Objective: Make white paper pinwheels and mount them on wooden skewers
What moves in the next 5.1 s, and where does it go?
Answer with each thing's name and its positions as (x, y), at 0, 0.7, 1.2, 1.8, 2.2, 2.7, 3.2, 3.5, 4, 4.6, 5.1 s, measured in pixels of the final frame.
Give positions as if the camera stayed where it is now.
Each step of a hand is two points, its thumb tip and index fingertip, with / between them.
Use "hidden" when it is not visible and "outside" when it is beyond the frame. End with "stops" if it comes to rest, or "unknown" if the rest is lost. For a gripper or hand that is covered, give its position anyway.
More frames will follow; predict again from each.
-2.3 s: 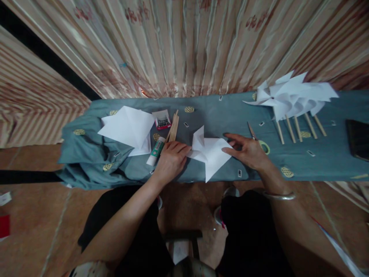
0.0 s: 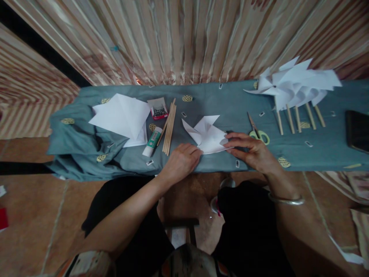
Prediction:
left hand: (199, 157)/(200, 156) (199, 158)/(199, 158) (200, 160)/(198, 161) (202, 163)/(203, 160) (204, 164)/(209, 159) (210, 164)/(215, 156) (208, 164)/(213, 158) stops
right hand: (228, 150)/(224, 147) (227, 144)/(225, 143) (210, 143)/(211, 142) (206, 138)/(207, 138) (208, 137)/(209, 138) (214, 140)/(214, 139) (212, 140)/(212, 141) stops

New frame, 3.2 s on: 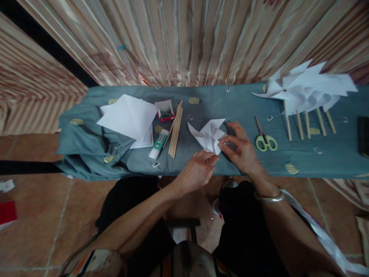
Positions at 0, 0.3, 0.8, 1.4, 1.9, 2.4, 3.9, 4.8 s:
right hand: (219, 144)/(219, 145) (217, 143)/(217, 145) (216, 143)/(217, 146) (216, 143)/(217, 145) (216, 144)/(216, 145) (216, 145)/(216, 145) (217, 145)/(213, 139) (216, 145)/(211, 141)

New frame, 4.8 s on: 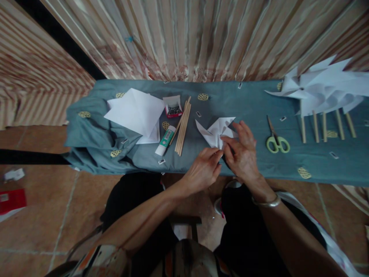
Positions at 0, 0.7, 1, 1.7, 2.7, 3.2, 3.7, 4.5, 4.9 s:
white paper pinwheel: (217, 135) (217, 135) (217, 135) (217, 135) (215, 137) (217, 136) (220, 136) (220, 135) (227, 130)
left hand: (220, 165)/(226, 156) (220, 164)/(226, 158) (219, 165)/(226, 158) (219, 165)/(226, 155) (204, 147)/(200, 137) (210, 132)/(215, 134) (218, 135)/(220, 135) (226, 139)/(222, 135) (235, 138)/(228, 128)
right hand: (225, 144)/(219, 140) (225, 145)/(217, 135) (224, 145)/(217, 133) (225, 148)/(214, 138) (223, 146)/(215, 139) (225, 143)/(215, 137) (228, 145)/(217, 138) (224, 150)/(218, 133) (231, 148)/(223, 131)

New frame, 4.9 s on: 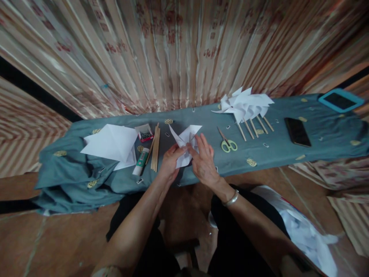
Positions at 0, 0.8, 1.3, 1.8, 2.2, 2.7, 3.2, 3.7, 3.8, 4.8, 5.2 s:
white paper pinwheel: (187, 144) (191, 142) (191, 144) (191, 145) (188, 145) (191, 152) stops
left hand: (189, 148)/(187, 142) (194, 146)/(190, 141) (194, 147)/(191, 144) (194, 147)/(190, 146) (189, 147)/(185, 144) (191, 153)/(187, 150) stops
right hand: (196, 157)/(186, 145) (198, 154)/(189, 141) (200, 158)/(190, 142) (201, 157)/(190, 143) (200, 153)/(197, 138) (192, 154)/(193, 145) (189, 150)/(192, 145) (190, 150)/(194, 143) (191, 150)/(194, 144) stops

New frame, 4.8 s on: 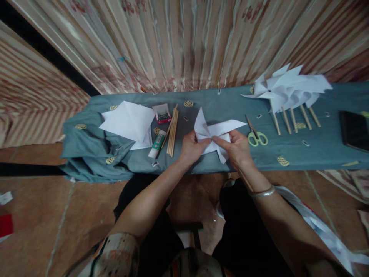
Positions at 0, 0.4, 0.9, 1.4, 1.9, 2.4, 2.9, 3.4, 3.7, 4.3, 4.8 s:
white paper pinwheel: (212, 138) (212, 137) (211, 139) (212, 137) (215, 137) (216, 137) (212, 138) (211, 138) (211, 139) (213, 142) (214, 150)
left hand: (211, 140)/(208, 136) (212, 140)/(208, 136) (210, 140)/(207, 136) (210, 140)/(208, 133) (212, 148)/(212, 137) (212, 149)/(212, 137) (211, 141)/(208, 136) (209, 141)/(207, 137) (208, 141)/(206, 136) (211, 138)/(202, 122) (199, 125)/(195, 117)
right hand: (212, 138)/(215, 131) (211, 138)/(214, 133) (210, 139)/(213, 134) (212, 138)/(215, 133) (215, 137)/(218, 133) (216, 138)/(219, 133) (211, 138)/(213, 134) (211, 139)/(214, 132) (211, 139)/(214, 132) (215, 145)/(215, 135) (216, 151)/(214, 143)

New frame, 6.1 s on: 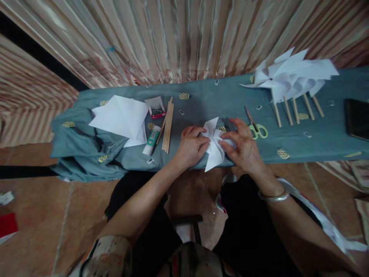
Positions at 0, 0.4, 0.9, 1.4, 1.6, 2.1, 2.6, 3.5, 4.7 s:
right hand: (220, 142)/(218, 138) (217, 142)/(217, 134) (216, 142)/(215, 132) (215, 142)/(215, 132) (215, 142)/(215, 132) (215, 142)/(214, 132) (216, 141)/(214, 133) (225, 151)/(216, 141) (216, 143)/(209, 144)

